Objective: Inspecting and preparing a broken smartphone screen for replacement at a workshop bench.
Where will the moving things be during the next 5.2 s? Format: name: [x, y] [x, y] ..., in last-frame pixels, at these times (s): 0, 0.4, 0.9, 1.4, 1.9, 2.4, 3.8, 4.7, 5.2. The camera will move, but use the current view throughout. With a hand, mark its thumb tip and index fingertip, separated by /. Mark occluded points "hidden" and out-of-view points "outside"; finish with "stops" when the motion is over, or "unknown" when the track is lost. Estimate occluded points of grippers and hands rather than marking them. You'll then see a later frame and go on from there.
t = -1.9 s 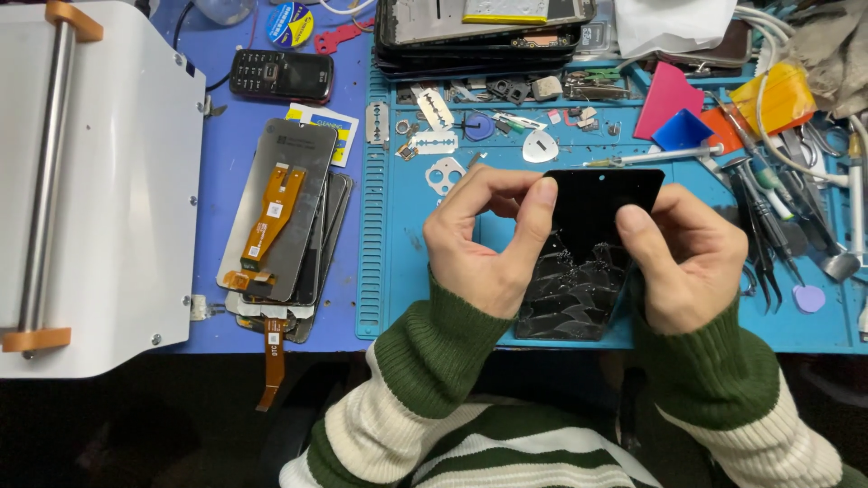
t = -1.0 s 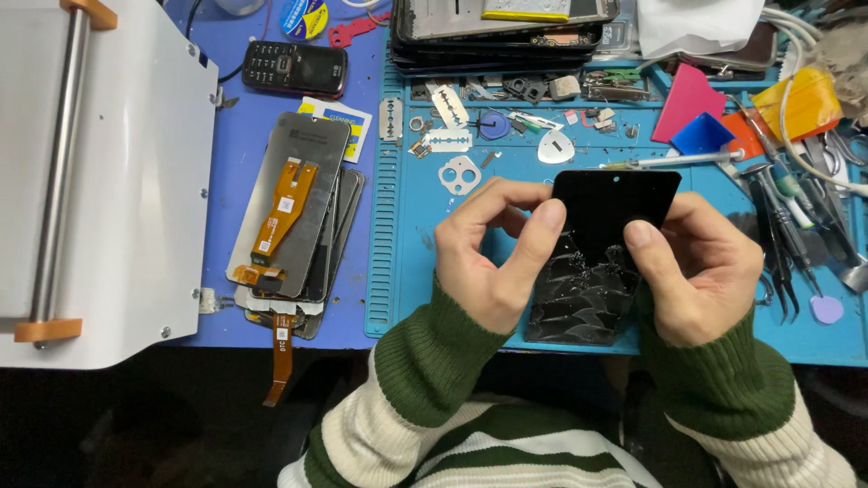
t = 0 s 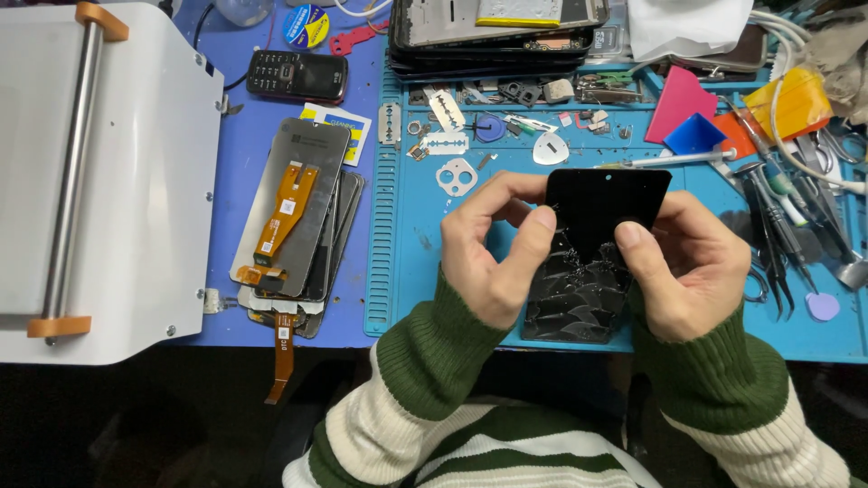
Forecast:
left hand: [548, 209]/[561, 201] [555, 216]/[558, 206] [550, 215]/[554, 207] [543, 209]/[545, 227] [552, 214]/[553, 219] [542, 214]/[553, 221] [555, 213]/[567, 207] [557, 229]/[563, 221] [559, 215]/[566, 220]
right hand: [624, 227]/[627, 214] [624, 227]/[626, 213] [624, 224]/[624, 212] [624, 225]/[626, 214] [624, 224]/[623, 210] [626, 223]/[620, 217] [624, 227]/[621, 223] [670, 219]/[627, 215] [617, 234]/[613, 206]

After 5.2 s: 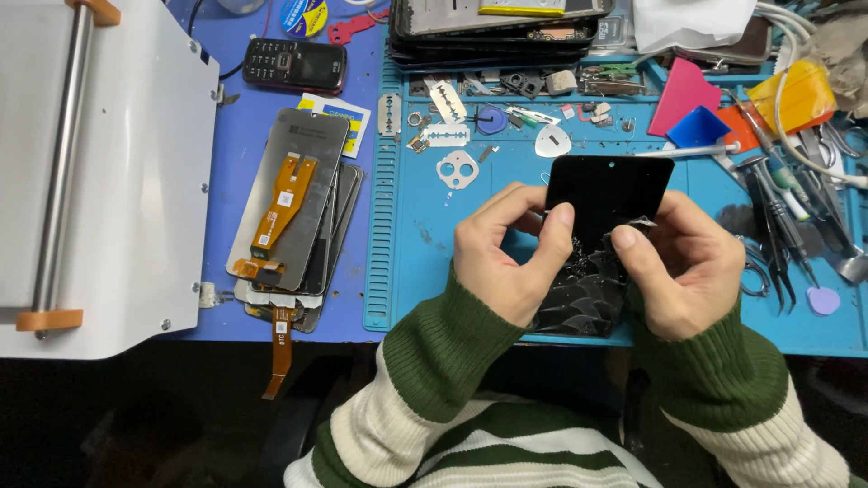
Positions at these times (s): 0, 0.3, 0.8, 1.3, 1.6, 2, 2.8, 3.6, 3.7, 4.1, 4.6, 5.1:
right hand: [624, 229]/[621, 201] [642, 205]/[635, 207] [659, 208]/[638, 223] [666, 211]/[652, 243] [653, 231]/[634, 219] [646, 230]/[639, 219] [643, 220]/[642, 227] [645, 218]/[638, 226] [636, 221]/[635, 227] [641, 220]/[633, 223] [622, 222]/[617, 215] [620, 227]/[624, 228]

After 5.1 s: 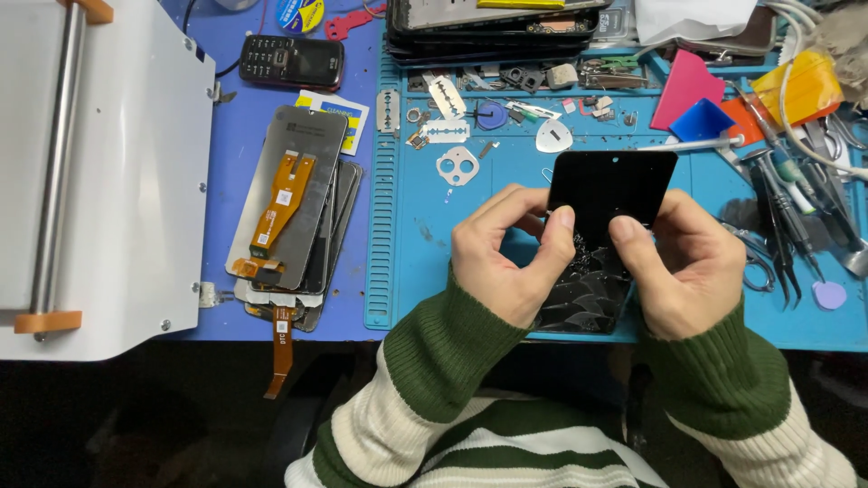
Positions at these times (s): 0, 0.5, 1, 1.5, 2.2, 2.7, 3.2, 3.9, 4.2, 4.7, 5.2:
right hand: [621, 220]/[625, 221] [611, 229]/[616, 215] [633, 227]/[638, 216] [635, 238]/[633, 218] [625, 220]/[625, 209] [638, 220]/[637, 221] [640, 220]/[642, 213] [621, 232]/[628, 217] stops

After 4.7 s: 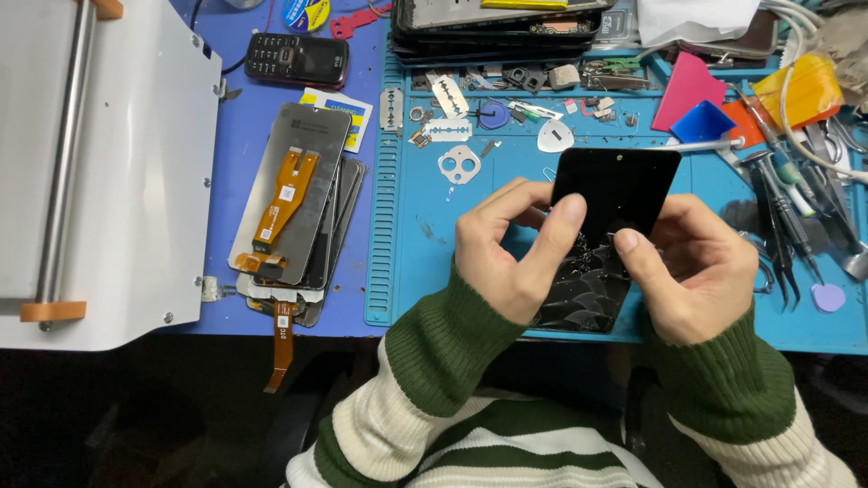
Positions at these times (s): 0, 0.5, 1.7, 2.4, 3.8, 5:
left hand: [569, 204]/[573, 220] [568, 208]/[576, 202] [567, 213]/[579, 217] [564, 208]/[580, 211] [566, 233]/[585, 202] [597, 242]/[591, 227]

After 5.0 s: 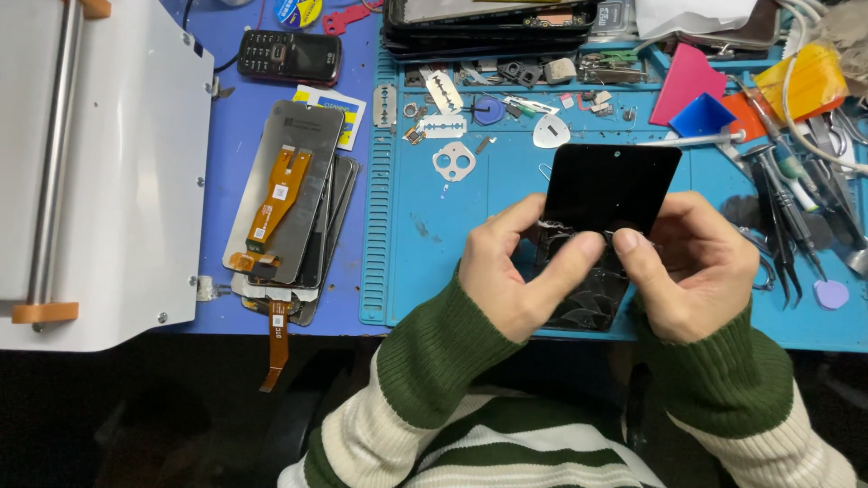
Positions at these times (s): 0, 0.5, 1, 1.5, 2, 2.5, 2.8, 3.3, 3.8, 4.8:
left hand: [594, 242]/[589, 227] [570, 237]/[576, 231] [556, 228]/[559, 226] [553, 222]/[563, 225] [547, 216]/[559, 234] [551, 216]/[565, 235] [552, 237]/[570, 220] [561, 230]/[559, 244] [563, 223]/[558, 252] [571, 248]/[558, 249]

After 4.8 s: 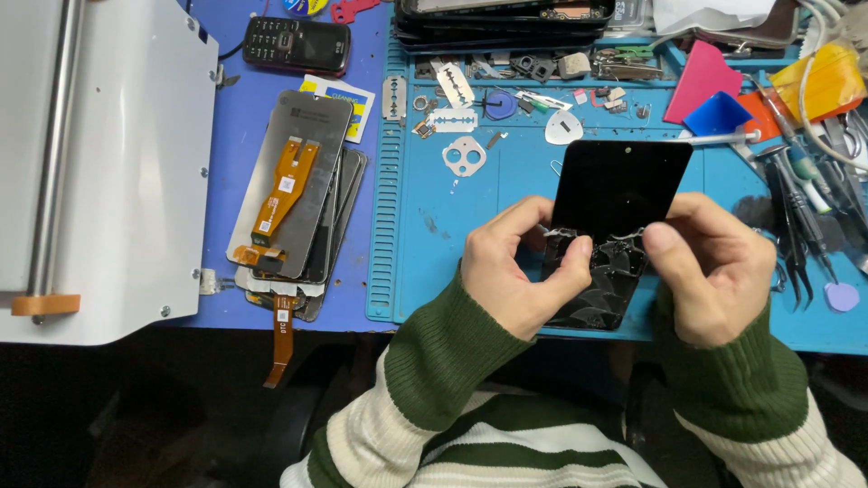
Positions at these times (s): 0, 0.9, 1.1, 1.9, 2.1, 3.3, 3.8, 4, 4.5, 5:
right hand: [646, 228]/[643, 217] [647, 238]/[638, 221] [665, 219]/[647, 223] [640, 242]/[642, 223] [660, 226]/[649, 212] [643, 239]/[647, 240] [646, 250]/[649, 246] [660, 237]/[650, 227] [645, 240]/[645, 243] [637, 238]/[641, 233]

